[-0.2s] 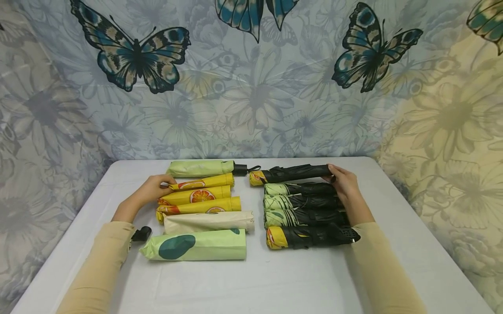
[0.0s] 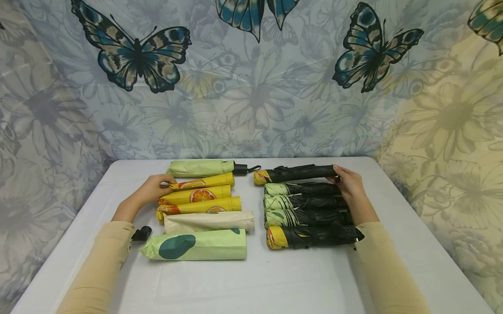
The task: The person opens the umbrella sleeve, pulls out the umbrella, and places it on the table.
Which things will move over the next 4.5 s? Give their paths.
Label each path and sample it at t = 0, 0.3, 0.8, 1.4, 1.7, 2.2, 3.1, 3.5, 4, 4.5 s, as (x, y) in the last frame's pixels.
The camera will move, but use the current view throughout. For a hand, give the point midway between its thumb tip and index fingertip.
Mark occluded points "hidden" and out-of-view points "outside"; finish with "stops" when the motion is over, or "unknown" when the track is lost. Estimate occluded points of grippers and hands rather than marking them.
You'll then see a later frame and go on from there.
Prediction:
left hand: (180, 188) (180, 188) (180, 188) (179, 188) (180, 188) (182, 175) (186, 161) (188, 166) stops
right hand: (341, 166) (347, 166) (351, 167) (350, 174) (350, 175) (342, 161) (286, 156) (272, 156) (256, 163) (253, 170)

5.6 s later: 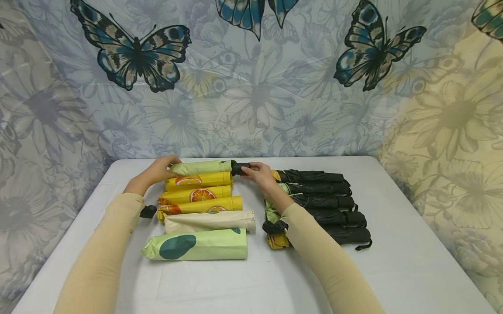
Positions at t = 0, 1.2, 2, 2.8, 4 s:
black folded umbrella with yellow tip: (240, 167) (248, 162) (268, 159) (299, 160) hidden
right hand: (251, 165) (277, 152) (310, 146) (342, 153) unknown

